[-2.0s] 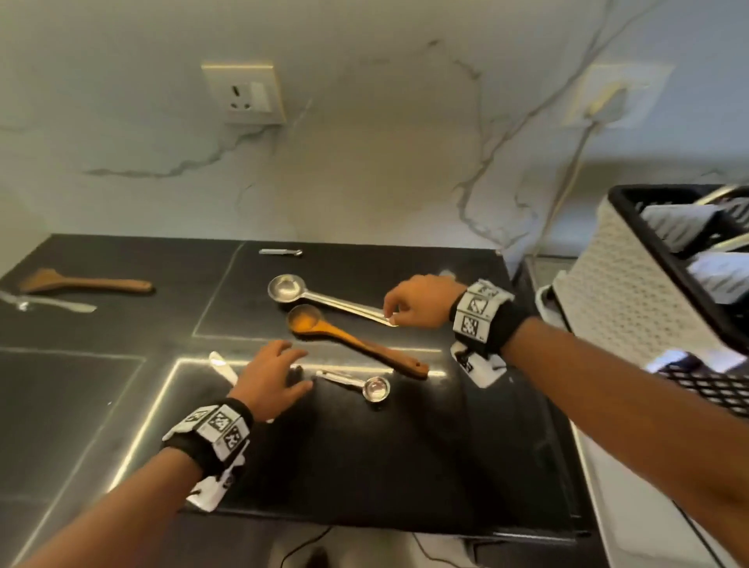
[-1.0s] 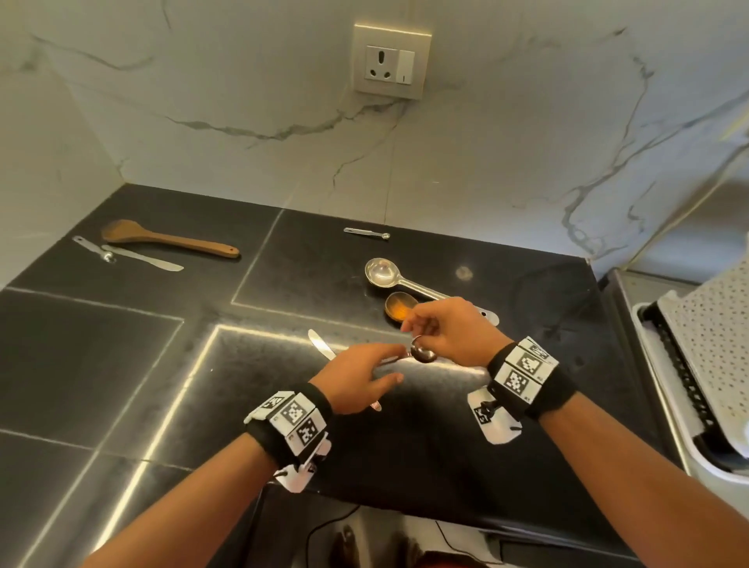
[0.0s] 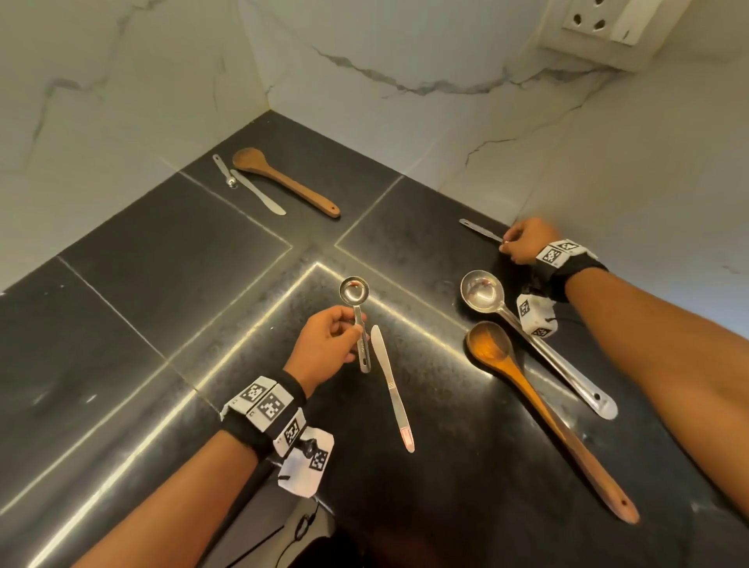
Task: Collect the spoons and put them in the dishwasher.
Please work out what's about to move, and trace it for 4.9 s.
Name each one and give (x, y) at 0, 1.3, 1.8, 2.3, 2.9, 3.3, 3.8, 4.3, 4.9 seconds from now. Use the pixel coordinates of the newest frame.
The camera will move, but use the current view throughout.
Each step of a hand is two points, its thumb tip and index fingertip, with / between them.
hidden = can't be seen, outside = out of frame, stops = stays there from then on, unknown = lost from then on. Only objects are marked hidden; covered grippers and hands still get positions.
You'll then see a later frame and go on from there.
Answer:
medium steel measuring spoon: (358, 319) (303, 306) (314, 284) (323, 272) (323, 268) (332, 265) (356, 315) (395, 342) (511, 375)
tiny steel measuring spoon: (483, 231) (318, 310) (327, 292) hidden hidden hidden hidden hidden hidden
small steel measuring spoon: (224, 171) (224, 171) (224, 171) (219, 165) (247, 221) (303, 271) (352, 334) (395, 351) (506, 372)
left hand: (356, 327)/(365, 318) (306, 314)/(313, 302) (278, 265)/(278, 270) (231, 198)/(238, 184) (244, 220)/(250, 219) (262, 243)/(278, 246) (333, 304)/(338, 283) (381, 321)/(384, 302) (495, 368)/(499, 355)
right hand: (501, 248)/(503, 248) (314, 272)/(320, 261) (320, 255)/(310, 252) (325, 270)/(327, 263) (327, 269)/(326, 261) (331, 248)/(323, 248) (348, 293)/(341, 289) (387, 316)/(377, 304) (500, 384)/(489, 339)

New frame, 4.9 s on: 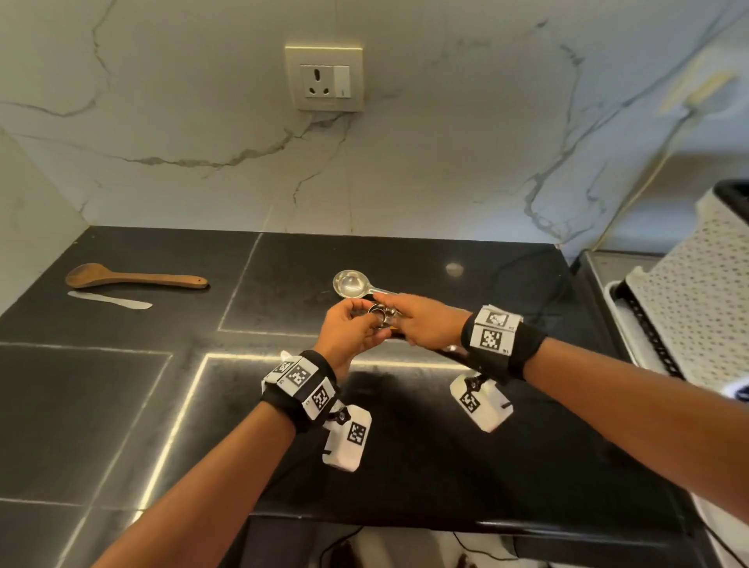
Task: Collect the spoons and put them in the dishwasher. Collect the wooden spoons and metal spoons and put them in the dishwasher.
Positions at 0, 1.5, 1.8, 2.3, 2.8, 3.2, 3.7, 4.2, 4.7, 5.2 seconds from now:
medium steel measuring spoon: (387, 316) outside outside outside hidden hidden hidden hidden hidden hidden
small steel measuring spoon: (385, 319) outside hidden hidden hidden hidden hidden hidden hidden hidden
large long-handled steel spoon: (377, 290) (377, 290) (377, 290) (377, 290) (377, 290) (377, 290) (393, 298) (390, 286) (337, 360) (319, 380)
orange wooden spoon: (425, 336) (425, 336) (425, 336) (425, 336) (425, 336) (425, 336) (425, 336) (425, 336) (431, 339) (386, 321)
left hand: (376, 319)/(375, 309) outside outside outside (597, 343)/(590, 319) (396, 383)/(378, 350) (381, 395)/(367, 351) (361, 359)/(354, 345) (322, 353)/(329, 352) (308, 375)/(312, 371)
right hand: (382, 323)/(362, 301) outside outside outside (685, 252)/(653, 246) (462, 307)/(450, 292) (408, 310)/(403, 300) (406, 297)/(402, 289) (380, 339)/(377, 326) (388, 331)/(383, 324)

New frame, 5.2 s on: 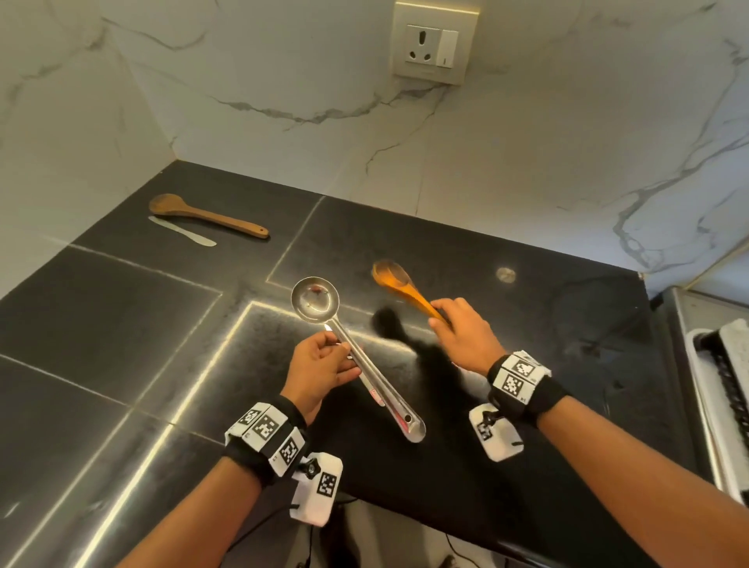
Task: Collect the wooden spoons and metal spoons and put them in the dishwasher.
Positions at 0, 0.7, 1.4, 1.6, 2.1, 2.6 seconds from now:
large long-handled steel spoon: (356, 353) (343, 320) (377, 265) (374, 267) (358, 268) (347, 269)
orange wooden spoon: (433, 312) (359, 322) (385, 270) (382, 272) (365, 271) (353, 273)
brown wooden spoon: (208, 215) (208, 215) (208, 212) (225, 221) (266, 284) (291, 293)
left hand: (347, 345)/(351, 342) (351, 328)/(357, 322) (269, 245)/(259, 223) (285, 257)/(275, 246) (282, 286)/(261, 262) (302, 297)/(301, 286)
right hand: (434, 322)/(431, 313) (353, 330)/(346, 323) (379, 274)/(378, 272) (375, 274)/(374, 271) (357, 276)/(356, 270) (343, 278)/(343, 276)

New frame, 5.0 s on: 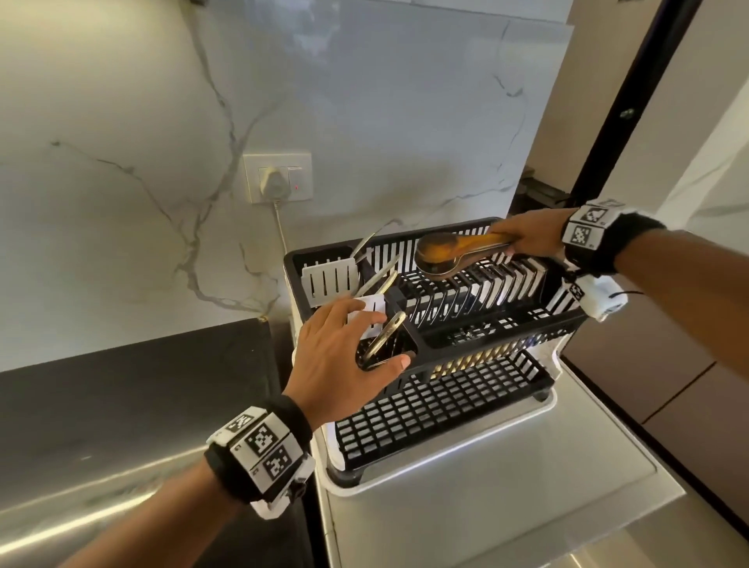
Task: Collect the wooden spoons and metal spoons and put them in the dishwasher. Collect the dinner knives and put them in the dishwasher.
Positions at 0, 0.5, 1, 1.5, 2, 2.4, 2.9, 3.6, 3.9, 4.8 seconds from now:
large long-handled steel spoon: (487, 248) (430, 267) (427, 270) hidden hidden hidden hidden hidden hidden hidden
orange wooden spoon: (487, 244) (425, 261) (419, 263) (433, 262) hidden hidden hidden hidden hidden hidden
brown wooden spoon: (485, 247) (427, 263) (421, 266) (436, 266) hidden hidden hidden hidden hidden hidden
left hand: (406, 360)/(385, 320) (405, 362)/(384, 321) (405, 361)/(383, 321) (405, 360)/(388, 324) (185, 444)/(189, 414) outside outside outside outside outside
right hand: (509, 254)/(498, 252) (444, 272)/(429, 270) (437, 268)/(416, 264) (408, 236)/(401, 235) (175, 324)/(166, 320) outside outside outside outside outside

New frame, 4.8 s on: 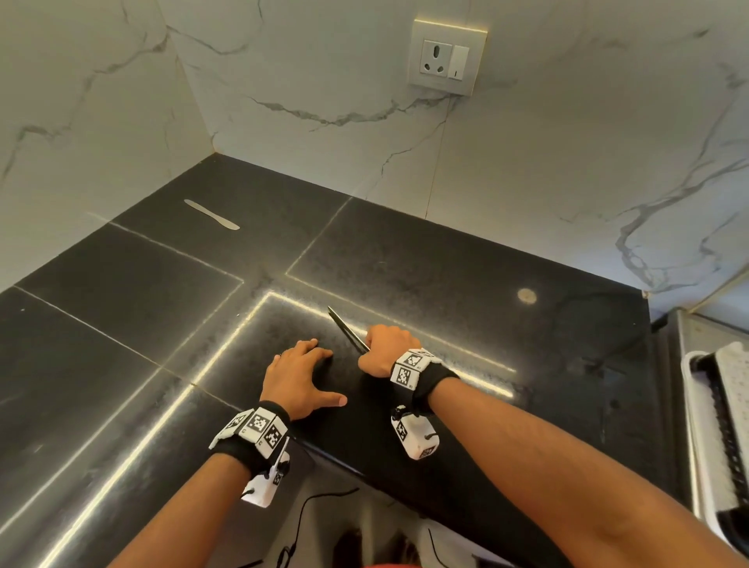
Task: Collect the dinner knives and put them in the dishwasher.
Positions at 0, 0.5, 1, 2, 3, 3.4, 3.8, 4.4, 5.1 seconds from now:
steel dinner knife: (358, 341) (381, 289) (377, 287) (374, 284) (374, 288) (379, 290) (417, 302) (575, 394) outside
steel dinner knife: (212, 214) (212, 214) (210, 211) (266, 270) (272, 273) (291, 275) (387, 305) (593, 401) outside
left hand: (346, 399)/(331, 352) (265, 281)/(257, 267) (208, 222)/(222, 212) (269, 282)/(266, 268) (259, 295)/(265, 281) (287, 302)/(289, 289) (394, 336)/(396, 316) (590, 405)/(596, 419) outside
right hand: (369, 364)/(374, 358) (385, 298)/(389, 297) (376, 293)/(387, 296) (373, 295)/(383, 299) (375, 298)/(383, 296) (378, 297)/(384, 299) (422, 320)/(417, 298) (581, 441)/(582, 397) outside

